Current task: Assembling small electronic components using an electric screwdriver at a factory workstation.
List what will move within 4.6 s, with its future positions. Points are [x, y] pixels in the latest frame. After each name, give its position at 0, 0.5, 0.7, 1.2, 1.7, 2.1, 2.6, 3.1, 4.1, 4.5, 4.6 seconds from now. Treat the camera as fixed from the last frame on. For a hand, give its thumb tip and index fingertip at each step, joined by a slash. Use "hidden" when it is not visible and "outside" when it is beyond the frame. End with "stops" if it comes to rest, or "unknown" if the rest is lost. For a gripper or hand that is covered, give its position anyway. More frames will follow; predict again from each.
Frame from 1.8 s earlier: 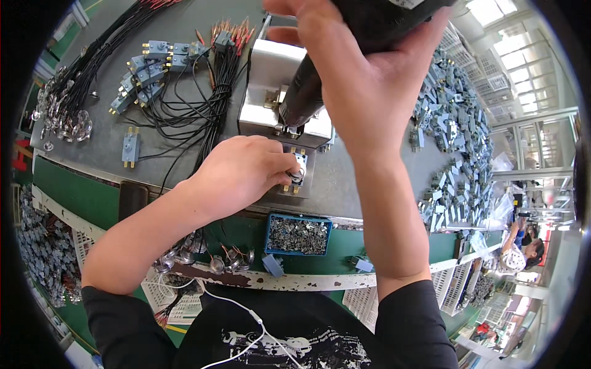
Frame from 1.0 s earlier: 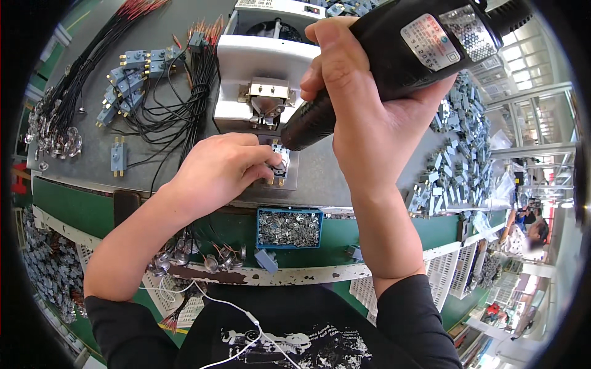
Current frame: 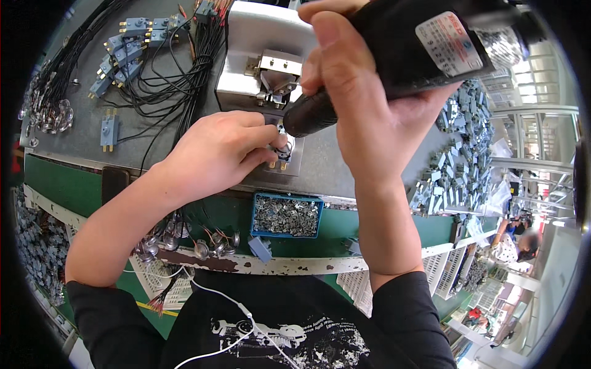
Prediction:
black electric screwdriver: [397, 55] [432, 51] [417, 43] [379, 36] [387, 41] [383, 37] [391, 49] [398, 54] outside [462, 89] [466, 105]
left hand: [270, 157]/[272, 147] [269, 155]/[272, 144] [269, 157]/[271, 144] [272, 157]/[268, 143] [271, 157]/[268, 145] [273, 157]/[270, 143] [273, 159]/[270, 144] [271, 160]/[275, 143] [277, 231]/[279, 226] [270, 172]/[275, 165] [274, 163]/[275, 155]
right hand: [293, 56]/[335, 3] [330, 14]/outside [320, 24]/outside [290, 35]/outside [295, 48]/[306, 25] [280, 52]/[305, 9] [253, 58]/outside [271, 50]/outside outside [391, 32]/[457, 21] [411, 56]/[470, 39]

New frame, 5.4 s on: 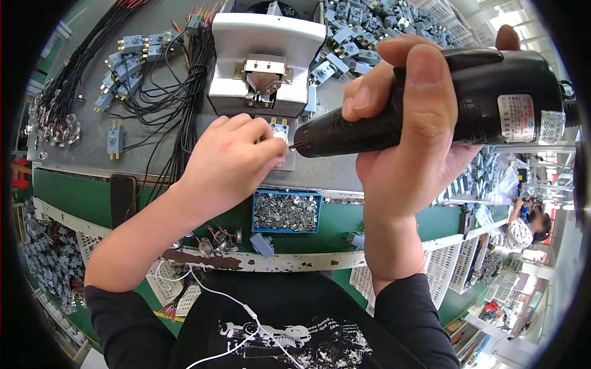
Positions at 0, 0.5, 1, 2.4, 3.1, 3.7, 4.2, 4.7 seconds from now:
black electric screwdriver: [434, 106] [445, 111] [433, 130] outside outside [416, 100] [399, 99] [384, 82]
left hand: [272, 162]/[271, 152] [264, 155]/[260, 150] [271, 161]/[263, 152] [275, 162]/[270, 154] [275, 165]/[270, 159] [276, 161]/[272, 138] [276, 162]/[275, 135] [277, 160]/[278, 132]
right hand: [413, 62]/[472, 23] [463, 70]/[411, 50] [465, 88]/[441, 53] unknown

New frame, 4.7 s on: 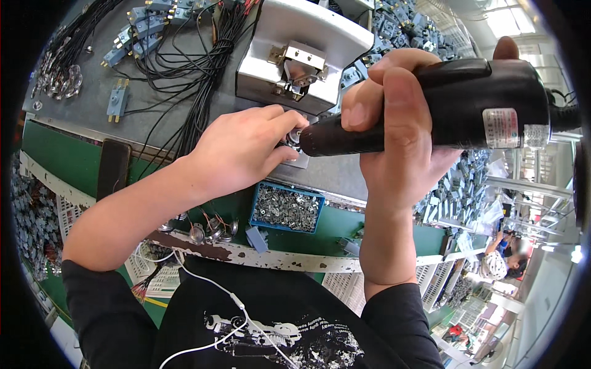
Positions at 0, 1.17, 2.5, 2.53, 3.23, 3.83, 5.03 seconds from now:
black electric screwdriver: [429, 109] [450, 100] stops
blue thermostat housing: hidden [404, 195] [297, 137] stops
left hand: [290, 156]/[295, 128] outside [168, 183]/[171, 182] [168, 183]/[171, 181] [148, 185]/[143, 176] [181, 188]/[179, 176] [171, 216]/[167, 208]
right hand: [361, 71]/[386, 48] [401, 201]/[410, 183] [241, 247]/[230, 224] [233, 245]/[216, 223] [235, 216]/[219, 203] [209, 202]/[225, 197] [233, 195]/[240, 187]

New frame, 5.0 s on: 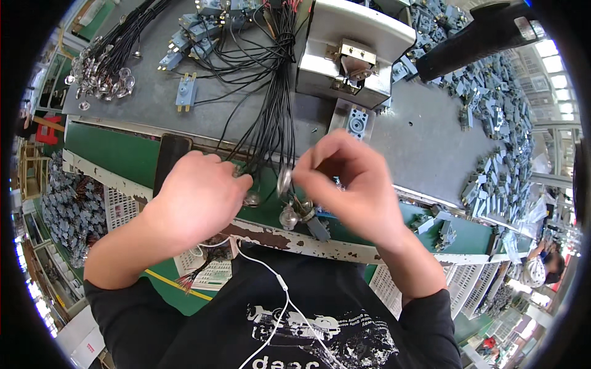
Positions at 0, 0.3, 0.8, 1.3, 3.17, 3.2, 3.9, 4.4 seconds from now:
black electric screwdriver: [480, 39] [480, 39] [480, 39] [480, 39] [505, 90] [507, 92] [466, 24] [434, 10]
metal disc capsule with black wire: [284, 181] [325, 200] [410, 161] [375, 170] [363, 126] [364, 125] [361, 125] [358, 126]
left hand: [235, 201]/[232, 193] [278, 178]/[289, 153] [324, 166]/[343, 149] [324, 170]/[330, 158] [335, 138]/[342, 127] [336, 138]/[343, 128] [345, 144]/[345, 131] [342, 144]/[345, 132]
right hand: [301, 177]/[308, 170] [338, 209]/[328, 191] [375, 175]/[388, 146] [363, 186]/[355, 156] [509, 86]/[553, 73] [507, 83]/[550, 70] outside outside

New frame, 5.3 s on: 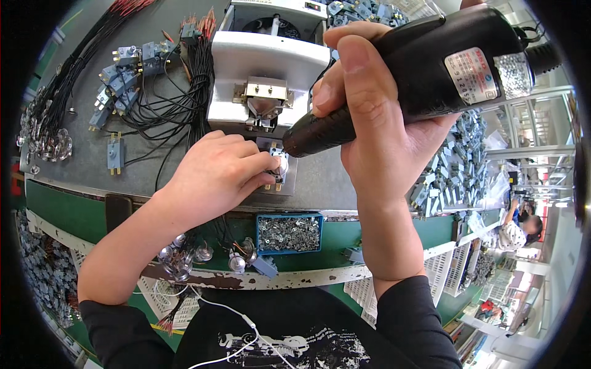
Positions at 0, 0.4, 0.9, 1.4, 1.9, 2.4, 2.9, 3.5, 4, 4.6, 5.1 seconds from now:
black electric screwdriver: [406, 83] [389, 76] [376, 71] [411, 89] [420, 46] [342, 29] [441, 133] [420, 136] [412, 138] [408, 129] [418, 135]
left hand: [267, 181]/[269, 167] [268, 182]/[269, 168] [267, 180]/[267, 167] [266, 193]/[270, 176] [274, 251]/[280, 246] [276, 235]/[284, 230] [269, 183]/[265, 177] [272, 181]/[273, 158] [275, 182]/[280, 152] stops
right hand: [342, 62]/[341, 39] [320, 56]/[322, 45] [279, 80]/[297, 62] [320, 82]/[353, 47] [285, 34]/outside [241, 18]/outside [411, 119]/[414, 83] [336, 121]/[367, 78] [323, 129]/[345, 77] [320, 123]/[335, 65] [344, 133]/[353, 72]

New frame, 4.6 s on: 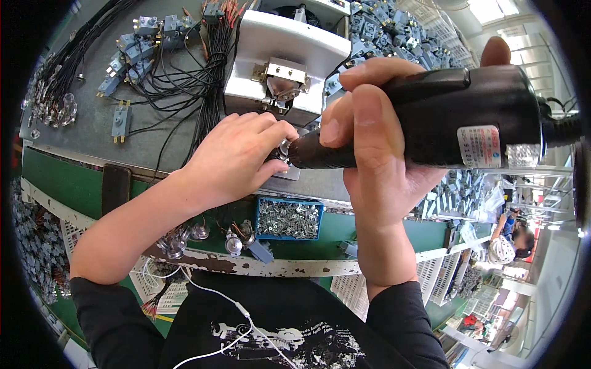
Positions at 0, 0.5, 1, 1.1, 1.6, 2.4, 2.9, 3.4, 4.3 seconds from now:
black electric screwdriver: [420, 122] [429, 128] [409, 125] [406, 114] [455, 129] [421, 64] stops
blue thermostat housing: hidden hidden hidden hidden hidden [416, 180] [302, 161] [292, 151] [286, 146]
metal disc capsule with black wire: [285, 149] [286, 149] [281, 151] [282, 151] [286, 163] hidden hidden hidden hidden
metal disc capsule with black wire: hidden hidden hidden hidden hidden hidden hidden [232, 267] [202, 269]
left hand: [282, 166]/[289, 137] [281, 165]/[290, 136] [279, 166]/[289, 137] [279, 167]/[288, 137] [272, 180]/[289, 155] [193, 98]/[193, 78] [217, 218]/[219, 213] [195, 213]/[205, 209] [165, 202]/[178, 194]
right hand: [354, 95]/[371, 49] [376, 105]/[385, 57] [355, 101]/[358, 52] [352, 96]/[354, 46] [478, 102]/[454, 62] [409, 187]/[419, 166] [309, 174]/[300, 124] [286, 170]/[296, 125] [232, 207]/[242, 190]

